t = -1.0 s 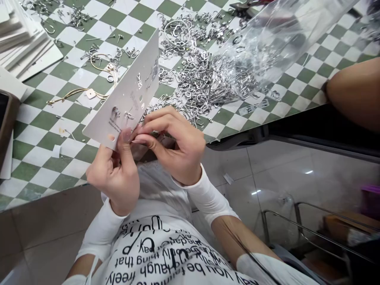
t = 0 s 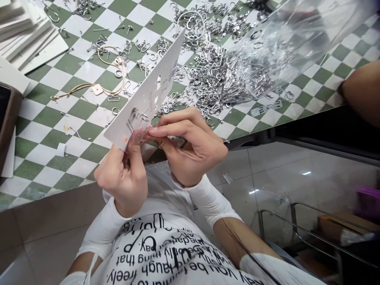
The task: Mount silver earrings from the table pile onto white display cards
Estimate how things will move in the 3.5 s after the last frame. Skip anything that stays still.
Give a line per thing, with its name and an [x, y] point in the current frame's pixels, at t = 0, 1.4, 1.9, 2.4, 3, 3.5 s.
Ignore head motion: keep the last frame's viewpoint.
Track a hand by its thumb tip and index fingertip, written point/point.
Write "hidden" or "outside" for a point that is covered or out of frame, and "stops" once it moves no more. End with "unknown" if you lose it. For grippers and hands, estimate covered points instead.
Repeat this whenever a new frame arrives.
white earring display card: [148, 95] [162, 91] [165, 93] [168, 92] [164, 96] [171, 97]
small silver earring piece: [146, 132] [151, 136] [150, 137] [152, 138] [155, 135] [155, 140]
left hand: [136, 134]/[141, 135] [145, 131]/[149, 155] [150, 130]/[151, 162] [150, 127]/[154, 153] [147, 129]/[139, 167] [151, 132]/[143, 167]
right hand: [153, 129]/[149, 136] [154, 137]/[155, 140] [154, 135]/[156, 140] [155, 138]/[158, 139] [160, 139]/[163, 135] [164, 138]/[159, 142]

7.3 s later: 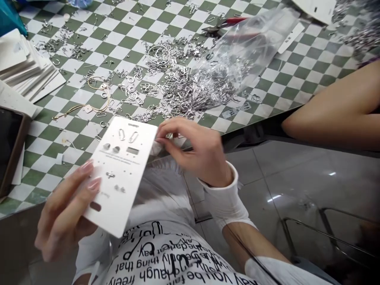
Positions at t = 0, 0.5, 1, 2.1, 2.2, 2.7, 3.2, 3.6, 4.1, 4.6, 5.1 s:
white earring display card: hidden [130, 165] [126, 166] [123, 142] [118, 139] [128, 130] [132, 134] [132, 137] [137, 138] [155, 141] [133, 129]
right hand: [159, 139]/[158, 144] [142, 159]/[139, 155] [126, 162]/[110, 174] [135, 167]/[132, 159] [130, 163]/[124, 162] [134, 148]/[118, 151] [130, 155]/[126, 152] [124, 151]/[123, 151] [129, 152]/[127, 148] [161, 158]/[151, 156] [197, 120]/[195, 120]

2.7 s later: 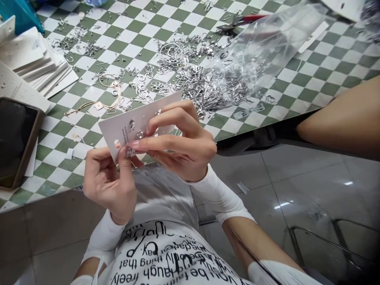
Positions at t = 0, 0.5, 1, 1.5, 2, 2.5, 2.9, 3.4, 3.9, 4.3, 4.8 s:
white earring display card: [141, 127] [144, 131] [143, 134] [147, 136] [166, 139] [144, 127] [143, 125] [143, 128] stops
small silver earring piece: hidden hidden hidden hidden hidden hidden [208, 118] [214, 117] [141, 145] [138, 143] [137, 143]
right hand: [148, 145]/[131, 147] [143, 152]/[137, 149] [136, 148]/[134, 148] [139, 149]/[137, 145] [174, 156]/[161, 154] [209, 120]/[206, 120] [208, 119]/[212, 116] [213, 117]/[212, 120] [141, 141]/[146, 142] stops

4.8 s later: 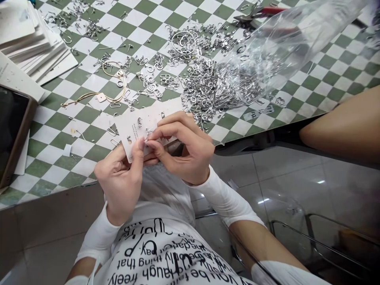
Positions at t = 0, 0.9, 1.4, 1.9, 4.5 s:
white earring display card: [150, 127] [149, 125] [150, 126] [147, 123] [106, 161]
left hand: [141, 144]/[144, 155] [140, 141]/[143, 161] [140, 143]/[139, 168] [139, 138]/[141, 158] [87, 167]/[92, 174]
right hand: [148, 140]/[153, 142] [159, 141]/[159, 145] [157, 141]/[154, 150] [182, 129]/[179, 129] [114, 96]/[113, 96]

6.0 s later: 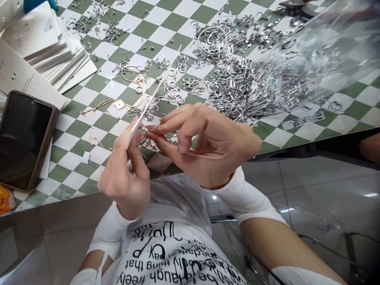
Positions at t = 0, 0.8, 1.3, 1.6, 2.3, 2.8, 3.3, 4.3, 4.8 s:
white earring display card: [153, 98] [161, 105] [162, 107] [166, 109] [161, 95] [169, 99] [168, 103] [170, 105] [172, 107]
small silver earring piece: [145, 130] hidden hidden hidden [149, 133] [157, 142] [162, 140] stops
left hand: [134, 138]/[137, 124] [134, 140]/[151, 126] [136, 143]/[152, 121] [138, 146]/[161, 119] [142, 143]/[146, 135] [150, 148]/[152, 142] [152, 144]/[160, 148] [152, 143]/[159, 144] [153, 145]/[157, 145]
right hand: [154, 137]/[182, 155] [155, 139]/[190, 152] [157, 136]/[196, 158] [163, 131]/[196, 157] [162, 142]/[177, 156] [165, 145]/[161, 145] [171, 145]/[171, 149] stops

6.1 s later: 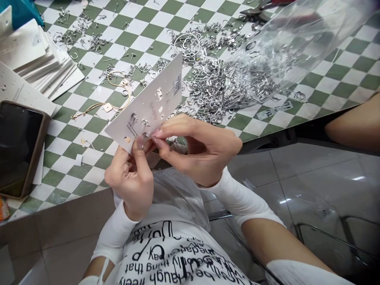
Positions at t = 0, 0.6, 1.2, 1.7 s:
white earring display card: [150, 106] [151, 108] [153, 107] [205, 157]
left hand: [140, 141]/[143, 138] [140, 141]/[143, 139] [144, 139]/[149, 151] [166, 167]/[156, 149]
right hand: [157, 138]/[156, 143] [157, 139]/[154, 141] [195, 125]/[185, 127] [258, 163]/[251, 162]

